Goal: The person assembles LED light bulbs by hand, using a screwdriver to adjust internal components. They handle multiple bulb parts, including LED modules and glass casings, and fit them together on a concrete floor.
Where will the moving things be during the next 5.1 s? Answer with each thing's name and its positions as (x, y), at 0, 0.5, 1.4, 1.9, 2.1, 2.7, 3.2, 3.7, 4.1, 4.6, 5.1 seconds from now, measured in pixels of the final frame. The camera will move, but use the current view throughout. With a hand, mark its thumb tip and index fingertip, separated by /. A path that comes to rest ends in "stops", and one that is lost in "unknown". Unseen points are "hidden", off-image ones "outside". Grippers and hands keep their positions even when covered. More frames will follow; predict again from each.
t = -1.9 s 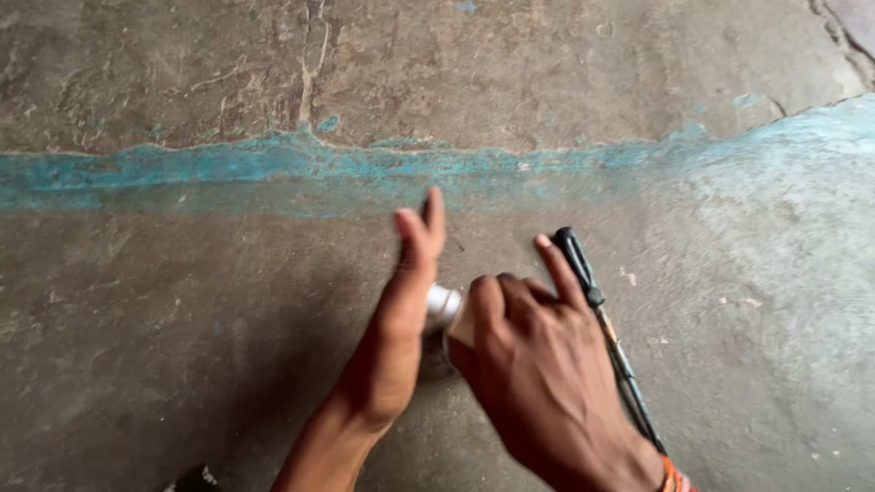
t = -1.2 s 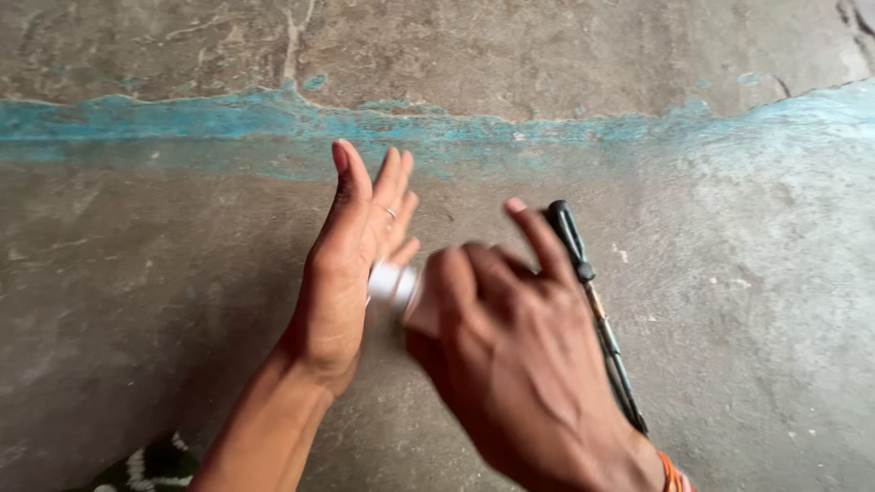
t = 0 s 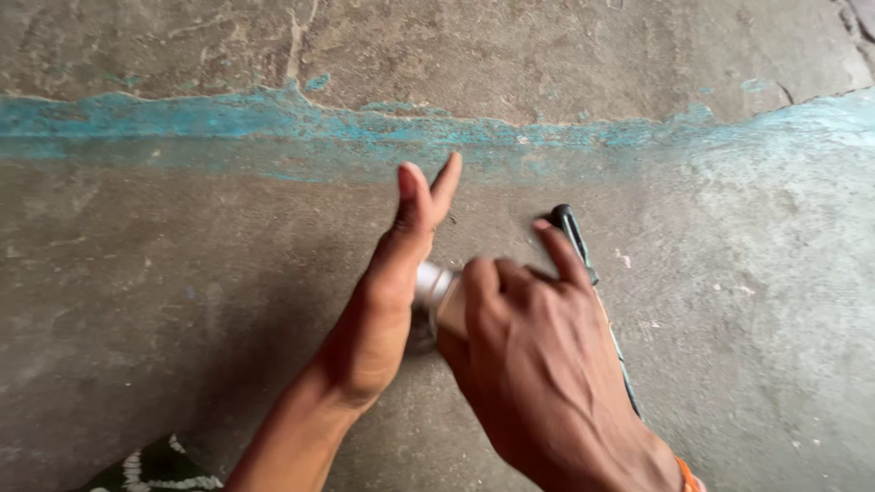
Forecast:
white LED bulb housing with metal cap: (448, 297) (416, 308) (476, 257) (439, 256) (425, 254) (439, 240) (442, 229) (456, 246) (484, 257) (460, 245) (473, 265)
left hand: (374, 181)/(433, 154) (360, 170)/(425, 140) (450, 217)/(454, 185) (408, 212)/(430, 209) (404, 203)/(423, 201) (422, 208)/(451, 203) (439, 205)/(469, 211) (447, 231)/(468, 223) (468, 231)/(492, 228) (446, 237)/(476, 222) (444, 238)/(472, 238)
right hand: (445, 335)/(461, 324) (419, 342)/(449, 317) (452, 304)/(488, 278) (449, 319)/(465, 236) (454, 314)/(456, 235) (451, 308)/(483, 252) (426, 287)/(451, 187) (451, 303)/(487, 246) (460, 332)/(483, 244) (488, 300)/(495, 283) (460, 317)/(485, 251)

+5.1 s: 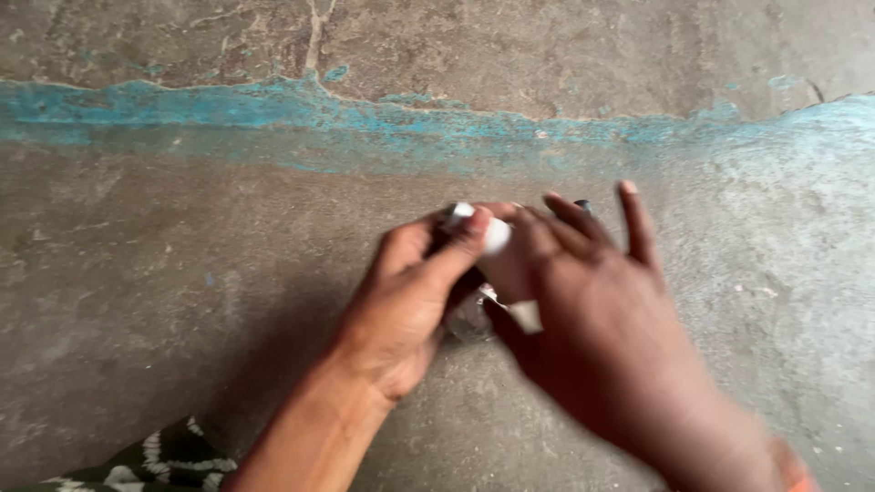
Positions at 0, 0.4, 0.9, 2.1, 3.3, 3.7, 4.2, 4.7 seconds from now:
white LED bulb housing with metal cap: (502, 251) (513, 257) (472, 228) (486, 264) (483, 255) (483, 256) (481, 257) (489, 250)
left hand: (475, 223)/(502, 224) (486, 231)/(512, 225) (465, 205)/(485, 191) (507, 249)/(543, 211) (461, 262)/(498, 207) (464, 264)/(498, 208) (464, 246)/(497, 210) (480, 254)/(516, 201)
right hand: (487, 303)/(514, 239) (476, 326)/(502, 243) (425, 304)/(501, 186) (503, 273)/(469, 267) (499, 265)/(470, 253) (504, 267)/(476, 257) (497, 271)/(469, 260) (514, 258)/(476, 258)

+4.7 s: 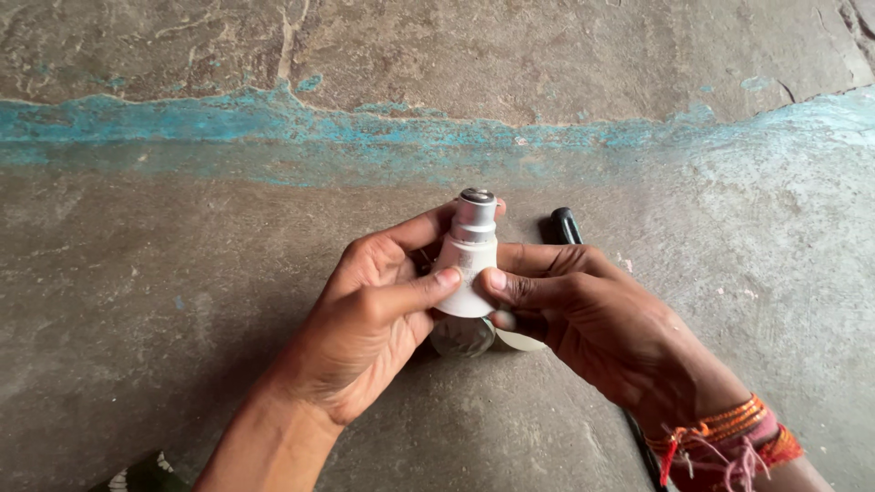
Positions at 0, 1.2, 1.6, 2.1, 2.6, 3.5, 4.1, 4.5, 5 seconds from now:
white LED bulb housing with metal cap: (468, 262) (452, 265) (445, 265) (445, 257) (445, 260) (441, 265) (448, 267) (483, 263) (485, 261)
left hand: (458, 267)/(493, 213) (438, 268)/(473, 230) (430, 253)/(467, 220) (427, 256)/(465, 219) (426, 267)/(463, 216) (422, 267)/(463, 220) (457, 246)/(473, 234) (480, 268)/(495, 212) (483, 270)/(492, 209)
right hand: (493, 270)/(456, 270) (468, 280)/(447, 268) (472, 277)/(449, 271) (463, 273)/(446, 265) (465, 273)/(450, 256) (464, 278)/(444, 264) (464, 274)/(445, 283) (503, 257)/(470, 268) (510, 255)/(473, 265)

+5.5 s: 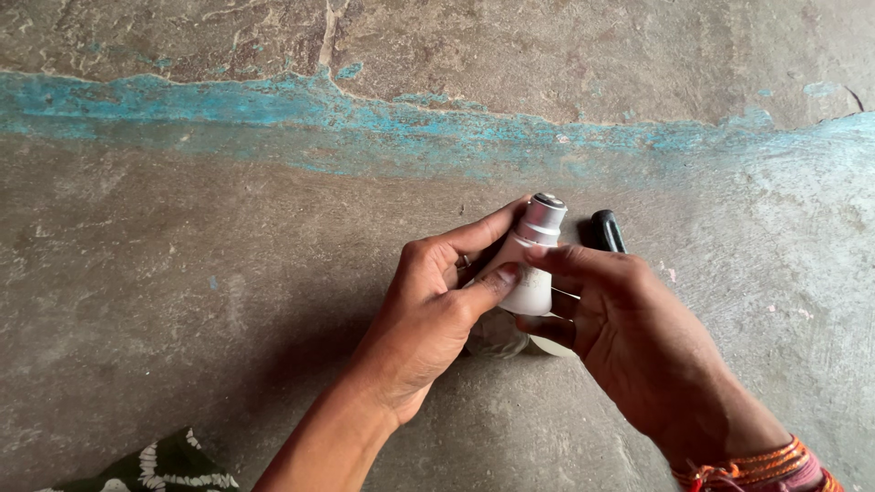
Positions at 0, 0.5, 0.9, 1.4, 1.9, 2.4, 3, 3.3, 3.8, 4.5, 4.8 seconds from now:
white LED bulb housing with metal cap: (526, 261) (514, 266) (506, 271) stops
left hand: (524, 267)/(535, 205) (523, 265)/(529, 215) (500, 266)/(524, 223) (494, 282)/(521, 225) (497, 286)/(522, 221) (491, 287)/(518, 220) (493, 299)/(518, 220) (495, 295)/(519, 221) stops
right hand: (549, 254)/(514, 258) (554, 236)/(511, 267) (538, 242)/(494, 274) (536, 246)/(495, 274) (530, 243)/(485, 268) (535, 244)/(494, 272) (529, 247)/(485, 268) (532, 245)/(487, 271) (536, 246)/(497, 272) (534, 242)/(490, 274) (526, 243)/(481, 267)

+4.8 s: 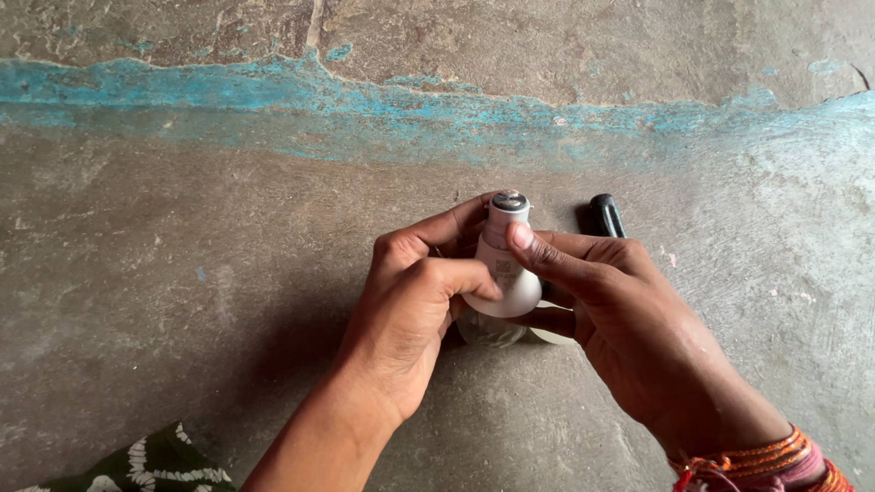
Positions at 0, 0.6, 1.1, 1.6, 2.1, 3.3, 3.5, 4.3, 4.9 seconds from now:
white LED bulb housing with metal cap: (505, 262) (505, 263) (507, 263) (512, 257) (498, 263) (417, 263) (421, 258) (427, 280) (470, 290)
small glass bottle with red label and black nozzle: (491, 329) (491, 329) (491, 329) (491, 329) (491, 329) (465, 256) (463, 244) (500, 284) (560, 242)
left hand: (497, 278)/(522, 203) (497, 280)/(522, 206) (495, 277)/(521, 206) (516, 259)/(521, 202) (502, 223)/(512, 205) (455, 248)/(437, 234) (467, 260)/(439, 215) (485, 297)/(456, 237) (511, 296)/(473, 233)
right hand: (527, 231)/(480, 255) (530, 232)/(484, 260) (532, 230)/(487, 255) (543, 234)/(511, 266) (522, 268)/(490, 268) (497, 344)/(492, 244) (526, 348)/(496, 229) (488, 323)/(482, 244) (599, 221)/(560, 212)

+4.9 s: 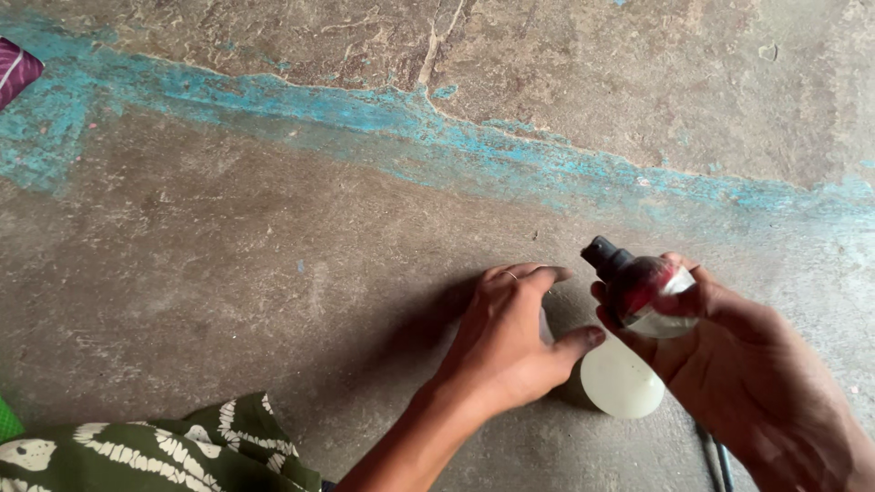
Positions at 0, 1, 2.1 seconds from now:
white LED bulb housing with metal cap: (545, 325) (572, 300) (609, 210)
small glass bottle with red label and black nozzle: (648, 294) (623, 342) (606, 356)
left hand: (588, 337)/(558, 271) (584, 384)/(566, 361) (608, 373)/(599, 356)
right hand: (692, 281)/(649, 265) (609, 341)/(605, 305) (611, 300)/(618, 318)

